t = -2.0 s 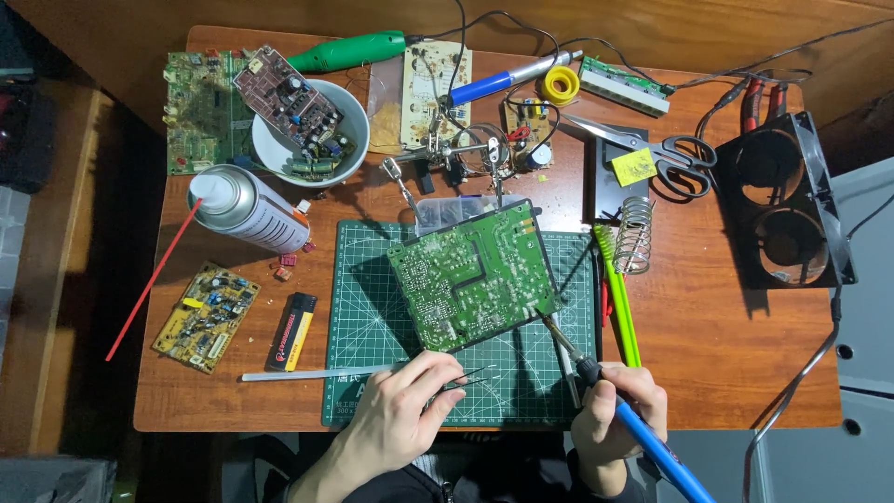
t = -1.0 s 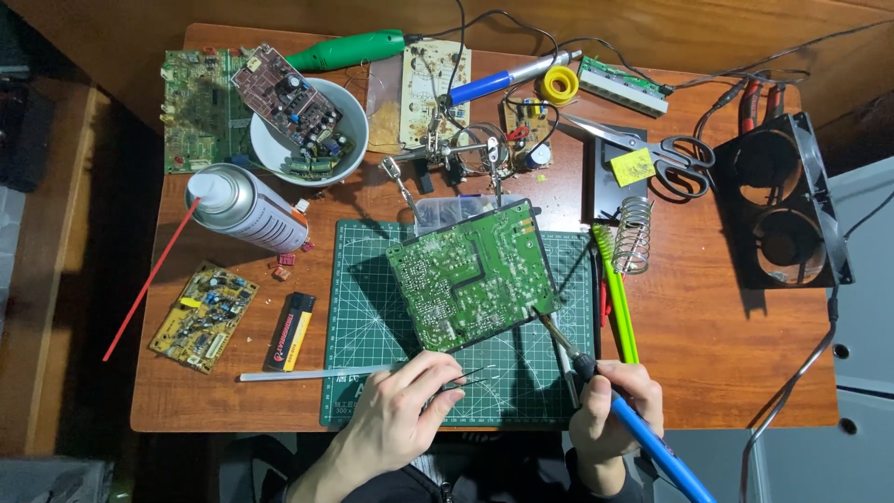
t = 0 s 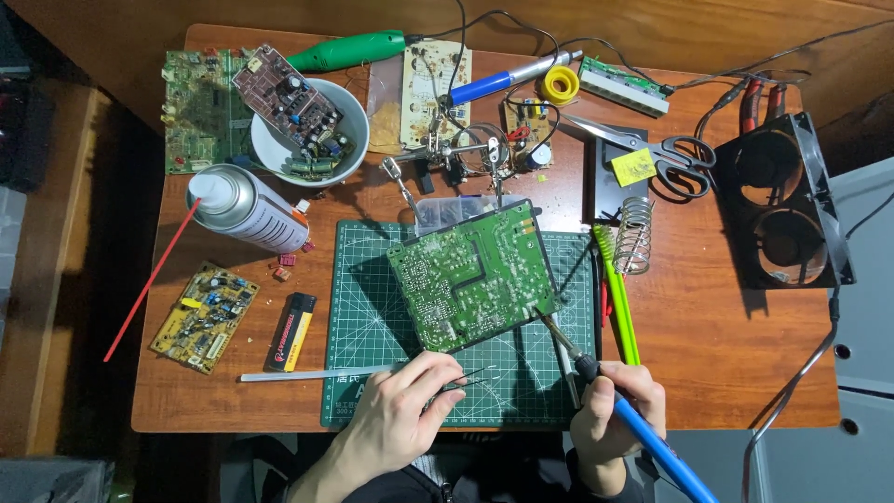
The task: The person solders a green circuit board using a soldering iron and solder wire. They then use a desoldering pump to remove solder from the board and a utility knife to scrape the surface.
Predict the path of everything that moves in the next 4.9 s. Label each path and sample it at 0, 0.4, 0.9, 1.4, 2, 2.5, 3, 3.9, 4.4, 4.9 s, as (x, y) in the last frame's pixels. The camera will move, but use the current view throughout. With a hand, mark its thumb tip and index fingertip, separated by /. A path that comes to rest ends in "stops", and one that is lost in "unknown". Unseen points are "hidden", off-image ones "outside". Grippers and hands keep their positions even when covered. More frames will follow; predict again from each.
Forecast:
blue soldering iron: (631, 416) (631, 416) (629, 415) (634, 419) (638, 420) (657, 395) (646, 387) (645, 387) (640, 389) (678, 416)
right hand: (608, 380)/(609, 370) (606, 378)/(609, 368) (605, 378)/(608, 368) (611, 381)/(613, 371) (613, 382)/(614, 371) (632, 356)/(632, 354) (610, 342)/(609, 351) (609, 340)/(607, 348) (601, 350)/(607, 340) (651, 387)/(663, 371)

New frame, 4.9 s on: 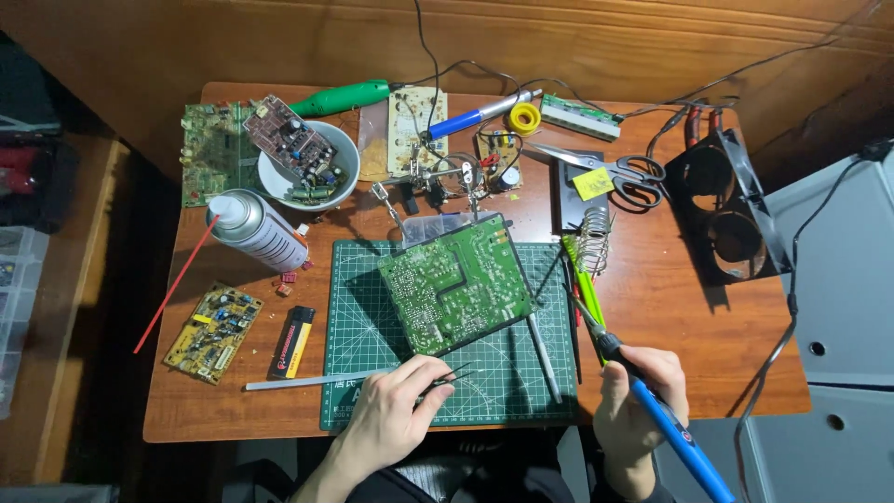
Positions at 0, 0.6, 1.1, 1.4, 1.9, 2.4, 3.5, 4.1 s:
blue soldering iron: (641, 393) (621, 375) (590, 313) (596, 319) (606, 287) (604, 282) stops
black tweezers: (439, 381) (437, 383) (433, 388) (437, 386) (437, 387) (438, 390) (360, 331) (359, 331)
left hand: (451, 386)/(449, 378) (448, 389)/(447, 379) (444, 395)/(445, 384) (445, 394)/(444, 386) (448, 395)/(445, 385) (449, 398)/(445, 387) (362, 337)/(362, 316) (364, 332)/(360, 312)
right hand: (615, 367)/(626, 354) (596, 341)/(612, 327) (578, 284)/(585, 276) (582, 294)/(589, 282) (583, 264)/(594, 255) (587, 272)/(599, 250) (557, 480)/(530, 359) (593, 410)/(546, 424)

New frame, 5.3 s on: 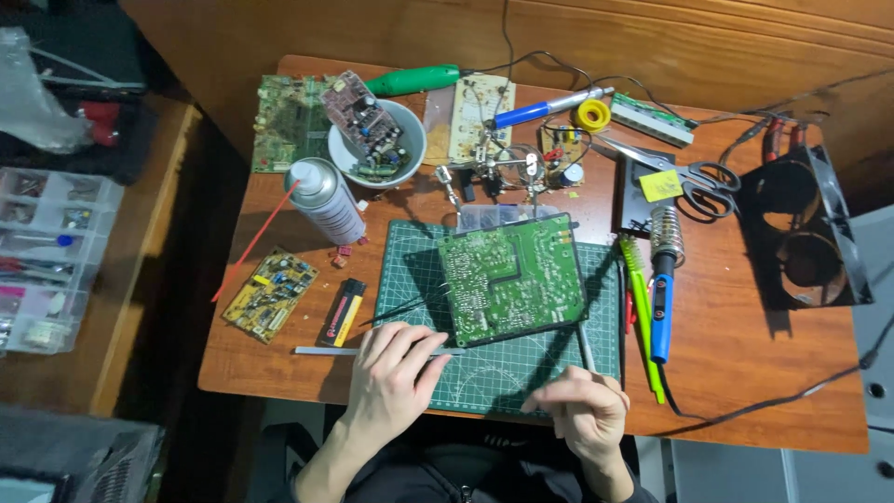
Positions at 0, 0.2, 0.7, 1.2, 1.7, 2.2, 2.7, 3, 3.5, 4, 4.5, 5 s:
translucent glue stick: (380, 351) (380, 351) (380, 351) (379, 349) (381, 352) (404, 374) (411, 376) stops
silver craft knife: (587, 351) (587, 351) (589, 360) (585, 366) (588, 381) (569, 408) (527, 433) (521, 430) (523, 430) (515, 428) (514, 426) (511, 418)
left hand: (448, 353)/(444, 337) (449, 356)/(443, 337) (468, 345)/(459, 321) (461, 339)/(456, 321) (446, 357)/(442, 346) (475, 363)/(474, 358) (480, 360)/(474, 361) (481, 362)/(472, 363) stops
right hand: (560, 386)/(536, 397) (573, 402)/(573, 428) (580, 336)/(600, 350) (583, 336)/(600, 352) (593, 349)/(593, 354) (532, 410)/(550, 398) (503, 399)/(503, 401) (503, 394)/(503, 398) (499, 394)/(509, 399) (496, 392)/(505, 404) (495, 390)/(504, 402) (494, 383)/(506, 398)

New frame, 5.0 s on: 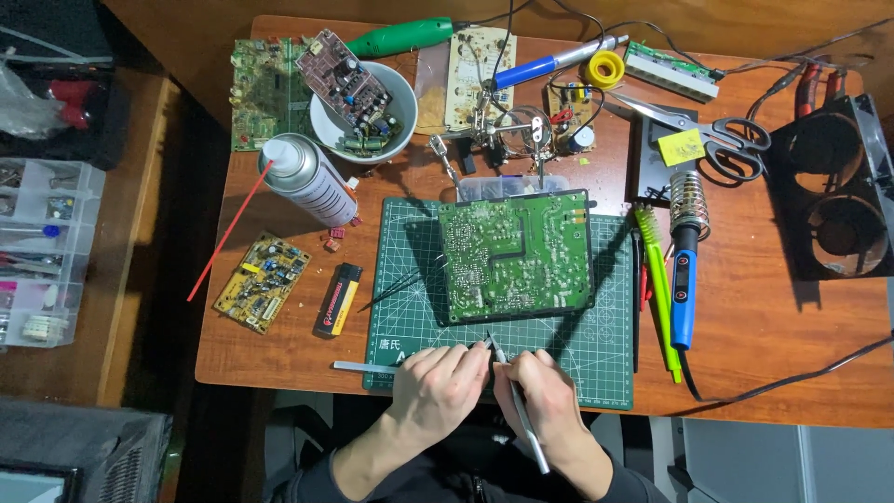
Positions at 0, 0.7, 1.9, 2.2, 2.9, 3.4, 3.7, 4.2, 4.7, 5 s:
right hand: (500, 369)/(512, 385) (502, 373)/(512, 383) (508, 382)/(522, 404) (505, 379)/(513, 387) (496, 382)/(510, 394) stops

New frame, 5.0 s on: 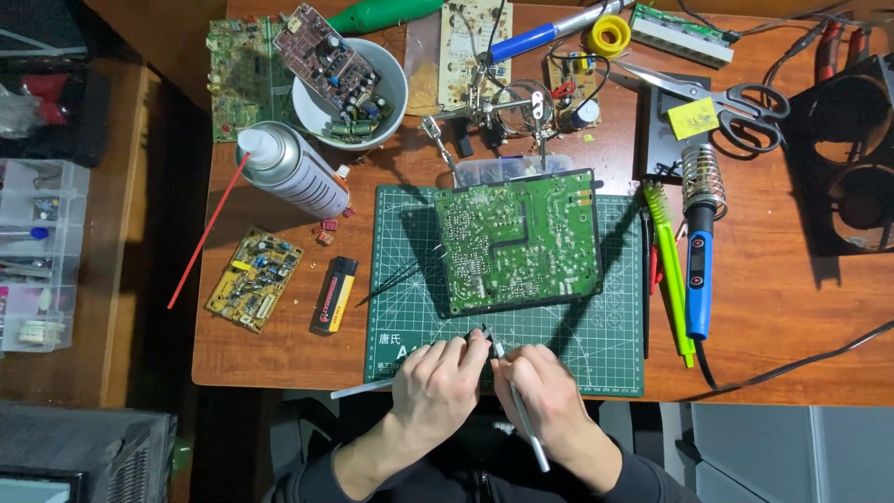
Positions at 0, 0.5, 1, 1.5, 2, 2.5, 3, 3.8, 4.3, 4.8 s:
silver craft knife: (518, 401) (516, 394) (542, 392) (555, 395) (531, 411) (532, 409) (523, 411) (524, 411) (520, 409) (511, 399)
left hand: (478, 339)/(477, 340) (487, 338)/(475, 350) (489, 342)/(474, 354) (490, 343)/(475, 355) (487, 350)/(471, 356) (488, 347)/(469, 353) (488, 345)/(468, 358) (489, 346)/(471, 359) (480, 344)/(473, 352) (479, 343)/(470, 365)
right hand: (497, 366)/(511, 383) (500, 362)/(509, 375) (522, 360)/(531, 364) (533, 365)/(552, 380) (505, 376)/(521, 391) (508, 374)/(522, 387) (501, 379)/(514, 390) (500, 376)/(512, 390) (497, 369)/(509, 389) (494, 366)/(503, 381)

